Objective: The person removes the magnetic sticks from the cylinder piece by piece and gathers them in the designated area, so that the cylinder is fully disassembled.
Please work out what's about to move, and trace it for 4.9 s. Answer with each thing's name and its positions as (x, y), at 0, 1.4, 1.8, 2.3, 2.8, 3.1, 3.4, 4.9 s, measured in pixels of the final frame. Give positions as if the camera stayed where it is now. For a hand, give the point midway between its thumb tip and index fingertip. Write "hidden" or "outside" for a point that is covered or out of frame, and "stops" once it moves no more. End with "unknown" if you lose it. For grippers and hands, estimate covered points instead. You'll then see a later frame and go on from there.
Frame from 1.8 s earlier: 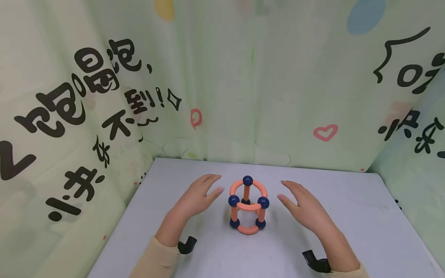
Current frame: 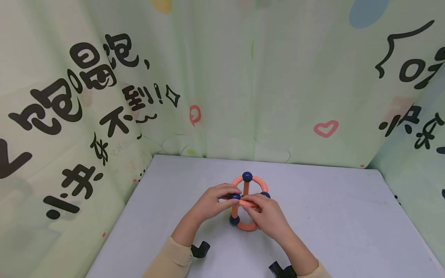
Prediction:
dark blue magnetic ball: (265, 196) (265, 196) (265, 196) (265, 196) (265, 196) (265, 196) (264, 197) (257, 201)
left hand: (246, 196) (245, 196) (244, 195) (243, 195) (236, 199) (240, 214) (242, 217) (238, 207)
right hand: (248, 202) (251, 208) (268, 191) (266, 193) (267, 194) (267, 194) (267, 194) (263, 198)

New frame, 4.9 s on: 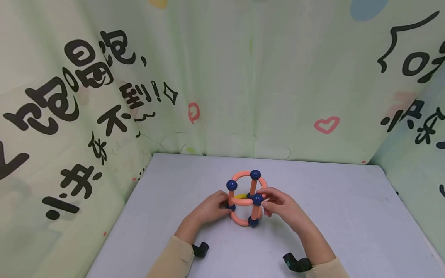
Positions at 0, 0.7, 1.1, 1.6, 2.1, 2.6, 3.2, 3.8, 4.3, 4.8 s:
curved salmon magnetic stick: (241, 202) (239, 199) (239, 199) (239, 199) (240, 200) (240, 199) (240, 200) (222, 196) (211, 192) (208, 191)
left hand: (238, 205) (239, 198) (232, 197) (247, 197) (252, 199) (252, 199) (251, 199) (235, 196) (224, 191) (220, 190)

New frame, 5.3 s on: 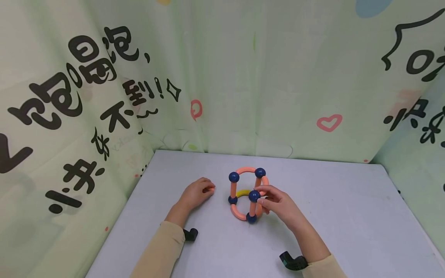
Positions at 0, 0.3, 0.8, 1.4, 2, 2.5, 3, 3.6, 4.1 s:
left hand: (220, 188) (221, 183) (238, 192) (261, 194) stops
right hand: (261, 193) (262, 193) (261, 193) (263, 193) (270, 182) stops

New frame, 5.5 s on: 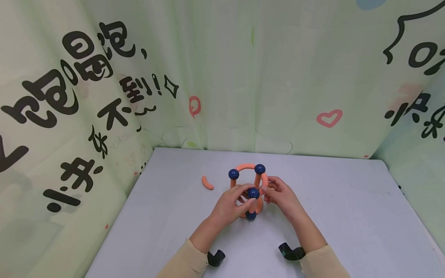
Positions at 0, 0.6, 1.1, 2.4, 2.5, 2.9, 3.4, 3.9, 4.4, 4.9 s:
dark blue magnetic ball: (254, 193) (254, 193) (254, 193) (254, 192) (254, 192) (254, 193) (254, 192) (255, 191) (262, 188) (283, 184)
left hand: (260, 193) (260, 193) (260, 194) (259, 210) stops
right hand: (267, 181) (270, 179) (270, 178) (257, 191) (257, 191) (257, 191) (257, 190) (258, 188) (265, 187) (284, 182)

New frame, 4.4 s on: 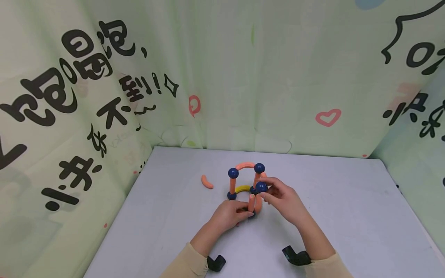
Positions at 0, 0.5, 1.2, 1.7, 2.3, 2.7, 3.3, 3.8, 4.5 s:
dark blue magnetic ball: (261, 187) (282, 183) (297, 184) stops
right hand: (264, 186) (284, 181) (299, 182) (301, 179) (302, 181) (302, 180) (304, 173) (287, 178) (261, 199)

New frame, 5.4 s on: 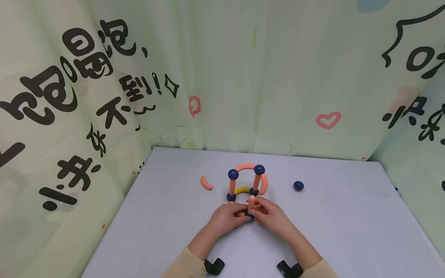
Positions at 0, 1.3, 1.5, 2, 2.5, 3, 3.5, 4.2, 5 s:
straight salmon magnetic stick: (251, 204) (252, 204) (252, 204) (258, 202) (282, 191) (303, 182) (310, 190) (309, 192) hidden
right hand: (253, 205) (255, 206) (254, 206) (259, 203) (282, 192) (305, 181) (315, 189) (315, 191) (279, 169)

